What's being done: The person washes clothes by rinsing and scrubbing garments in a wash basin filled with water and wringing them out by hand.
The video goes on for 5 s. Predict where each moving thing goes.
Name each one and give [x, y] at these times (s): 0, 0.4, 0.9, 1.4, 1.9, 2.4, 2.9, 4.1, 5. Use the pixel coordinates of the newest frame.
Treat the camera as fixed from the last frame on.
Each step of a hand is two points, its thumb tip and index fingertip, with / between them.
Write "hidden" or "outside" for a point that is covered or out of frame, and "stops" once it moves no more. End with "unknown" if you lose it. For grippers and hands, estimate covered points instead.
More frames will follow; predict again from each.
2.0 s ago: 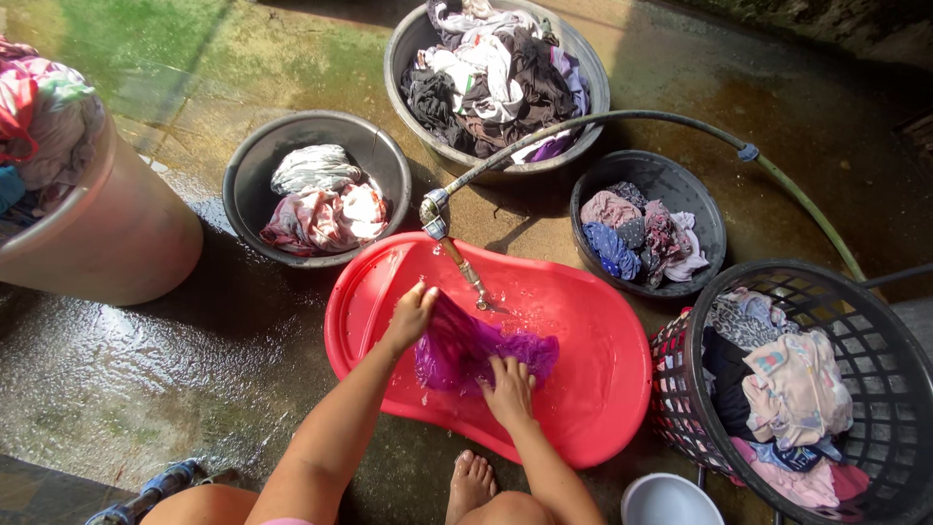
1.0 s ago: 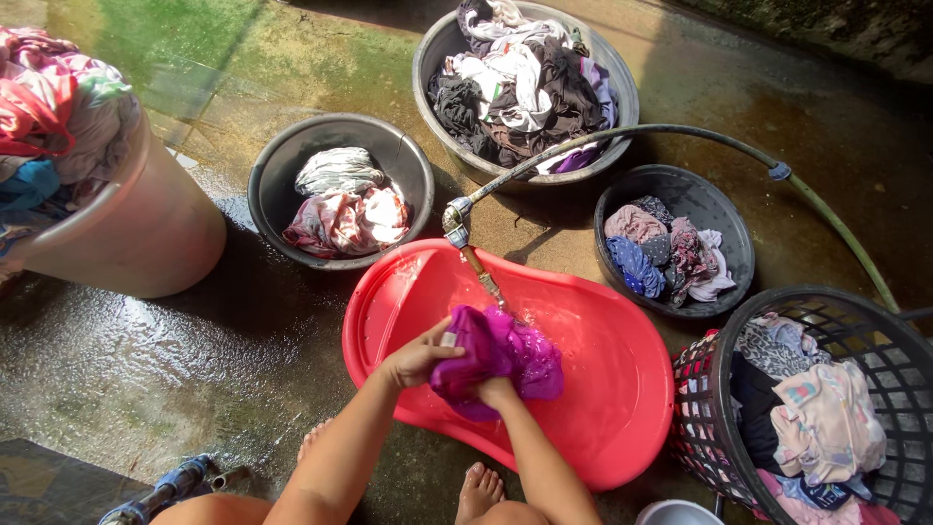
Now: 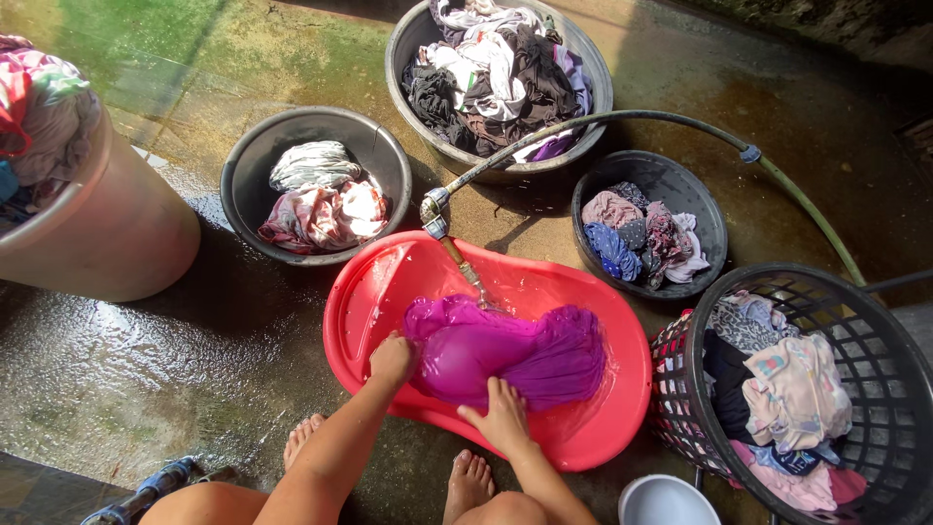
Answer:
purple garment: [503, 351] [514, 356] [523, 355] [496, 336] [499, 334] [492, 332] [463, 342] stops
left hand: [416, 345]/[408, 343] [452, 362]/[450, 364] [463, 329]/[460, 321] [395, 297]/[379, 275] [391, 317]/[381, 292] [388, 311]/[360, 279] [365, 294]/[333, 265] [420, 297]/[422, 258] [441, 318]/[456, 283]
right hand: [468, 401]/[492, 380] [467, 409]/[486, 383] [475, 398]/[488, 385] [565, 350]/[568, 342] [556, 357]/[561, 351] [608, 351]/[597, 350] [561, 371]/[578, 370] [544, 345]/[544, 358] [520, 345]/[517, 339]

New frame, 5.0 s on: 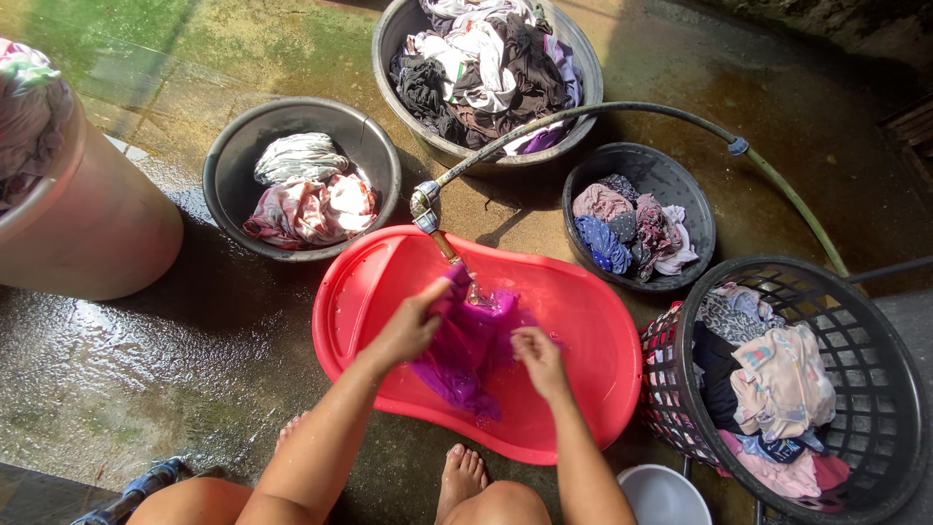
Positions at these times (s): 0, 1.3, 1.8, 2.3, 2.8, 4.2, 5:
purple garment: [466, 338] [477, 358] [500, 340] [515, 338] [478, 327] [486, 350] [489, 342]
left hand: [437, 316]/[452, 280] [462, 344]/[484, 329] [454, 351]/[449, 338] [393, 284]/[389, 289] [440, 331]/[431, 318] [439, 357]/[440, 350] [409, 325]/[405, 316]
right hand: [515, 341]/[513, 334] [488, 339]/[487, 302] [608, 313]/[594, 305] [675, 345]/[672, 337] [534, 338]/[539, 315] [528, 356]/[539, 324] [530, 358]/[532, 363]

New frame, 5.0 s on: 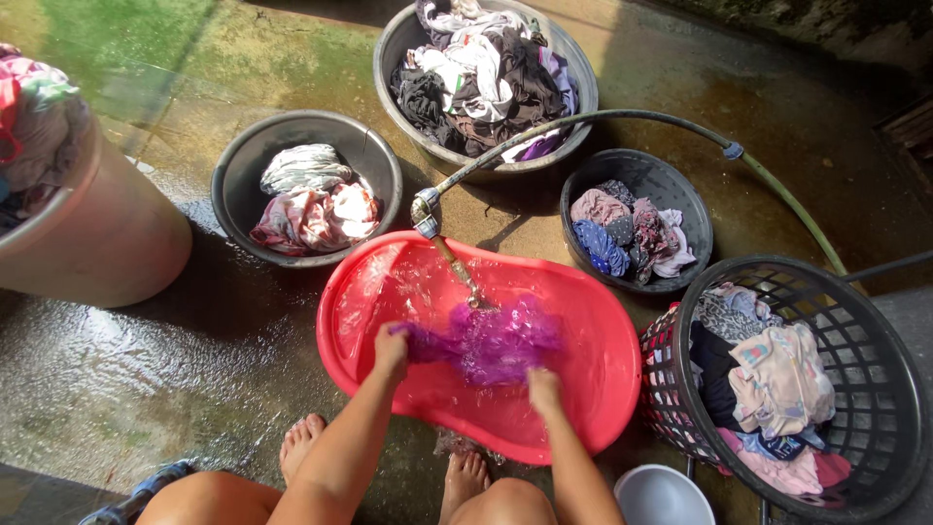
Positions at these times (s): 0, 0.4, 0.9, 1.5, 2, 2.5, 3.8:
left hand: [409, 324]/[406, 315] [372, 294]/[381, 286] [448, 359]/[475, 331] [442, 370]/[445, 343] [457, 365]/[460, 352] [394, 300]/[403, 275] [451, 364]/[446, 357]
right hand: [529, 355]/[532, 360] [634, 364]/[644, 342] [525, 351]/[527, 333] [518, 369]/[499, 340] [519, 369]/[523, 334] [600, 371]/[585, 356] [506, 355]/[515, 322]

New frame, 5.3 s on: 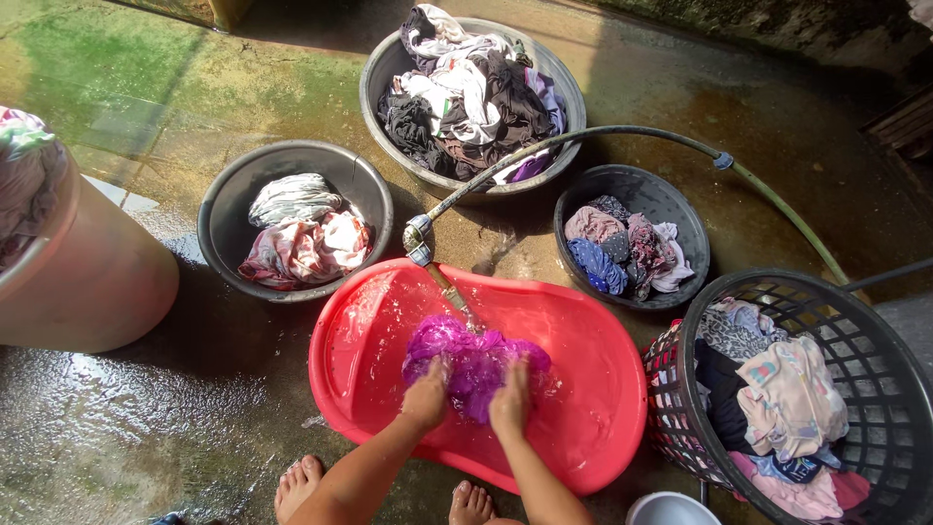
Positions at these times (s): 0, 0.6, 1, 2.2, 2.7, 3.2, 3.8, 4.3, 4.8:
purple garment: [474, 363] [472, 363] [490, 375] [466, 373] [489, 385] [509, 387] [497, 375] [483, 377] [489, 396]
left hand: [442, 398]/[441, 361] [439, 403]/[445, 388] [494, 381]/[494, 309] [451, 298]/[464, 308] [492, 381]/[485, 360] [496, 396]/[504, 377] [499, 353]/[494, 344] [475, 344]/[490, 343] [515, 399]/[502, 395]
right hand: [505, 385]/[515, 351] [502, 402]/[492, 376] [538, 374]/[532, 340] [488, 391]/[497, 369] [502, 400]/[505, 384] [545, 362]/[514, 361] [529, 367]/[500, 366] [500, 366]/[497, 370] [434, 446]/[443, 439]

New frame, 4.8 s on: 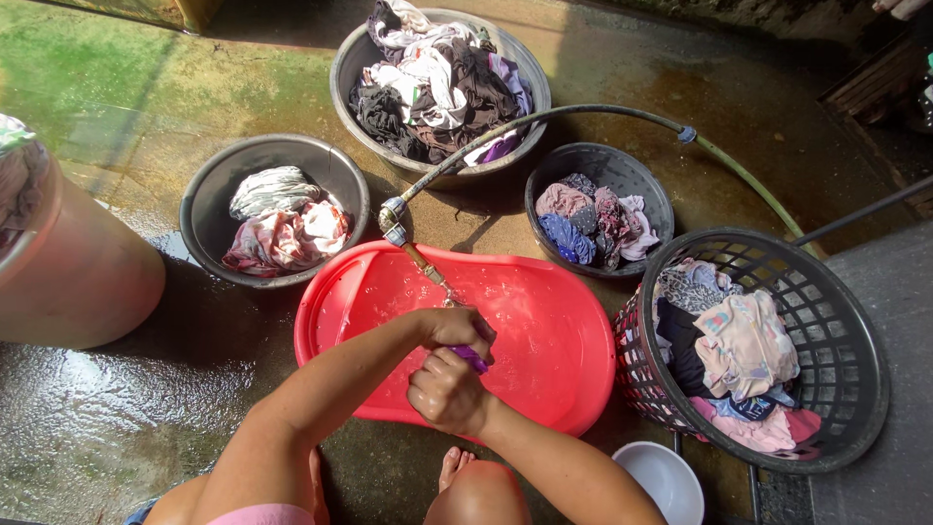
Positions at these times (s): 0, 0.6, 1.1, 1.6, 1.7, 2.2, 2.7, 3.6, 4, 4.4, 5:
purple garment: [468, 357] [467, 364] [522, 270] [552, 179] stops
pink, white and red patterned garment: [286, 239] [286, 239] [286, 239] [286, 239] [286, 239] [286, 239] [295, 243] [304, 227] [401, 290] [460, 331] [468, 350]
left hand: [492, 358]/[480, 356] [483, 359]/[476, 353] [502, 242]/[506, 252] [547, 243]/[539, 223] [537, 252]/[530, 231] [474, 242]/[472, 228] [317, 260]/[305, 241] [290, 229]/[288, 202] [384, 261]/[370, 221] [449, 374]/[444, 320] [421, 374]/[431, 351]
right hand: [416, 400]/[424, 393] [413, 382]/[411, 372] [522, 266]/[539, 264] [565, 244]/[567, 235] [536, 249]/[534, 243] [473, 243]/[466, 239] [330, 273]/[329, 256] [343, 266]/[356, 217] [450, 301]/[444, 282] [474, 345]/[490, 317] [488, 375]/[471, 347]

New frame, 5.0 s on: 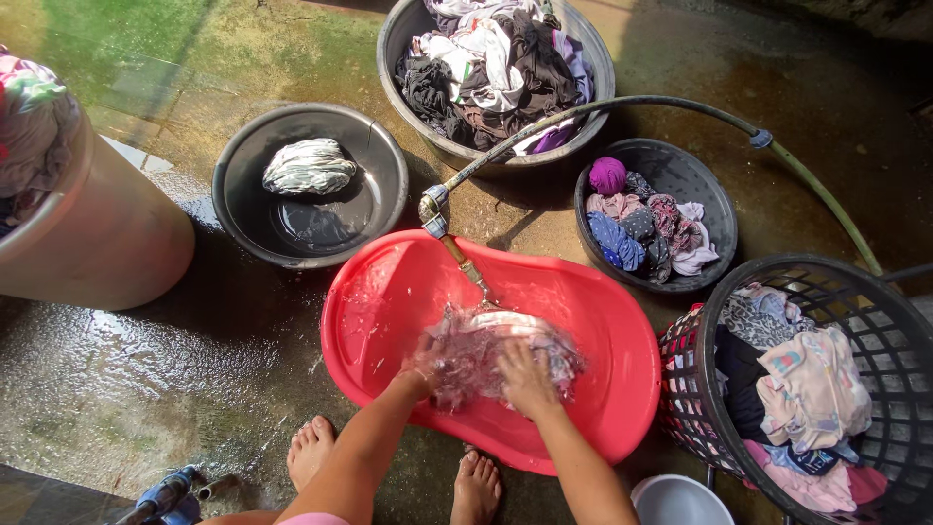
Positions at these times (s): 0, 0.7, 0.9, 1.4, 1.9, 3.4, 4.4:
pink, white and red patterned garment: [493, 354] [516, 354] [497, 365] [512, 369] [514, 353] [502, 353] [506, 339]
left hand: [441, 374]/[454, 350] [464, 354]/[474, 348] [453, 342]/[450, 317] [442, 371]/[442, 346] [440, 349]/[449, 317] [394, 304]/[390, 310] [449, 374]/[446, 350]
right hand: [512, 384]/[496, 352] [504, 368]/[514, 369] [546, 337]/[555, 328] [579, 367]/[590, 330] [523, 355]/[555, 327] [528, 382]/[523, 368] [493, 362]/[491, 325]

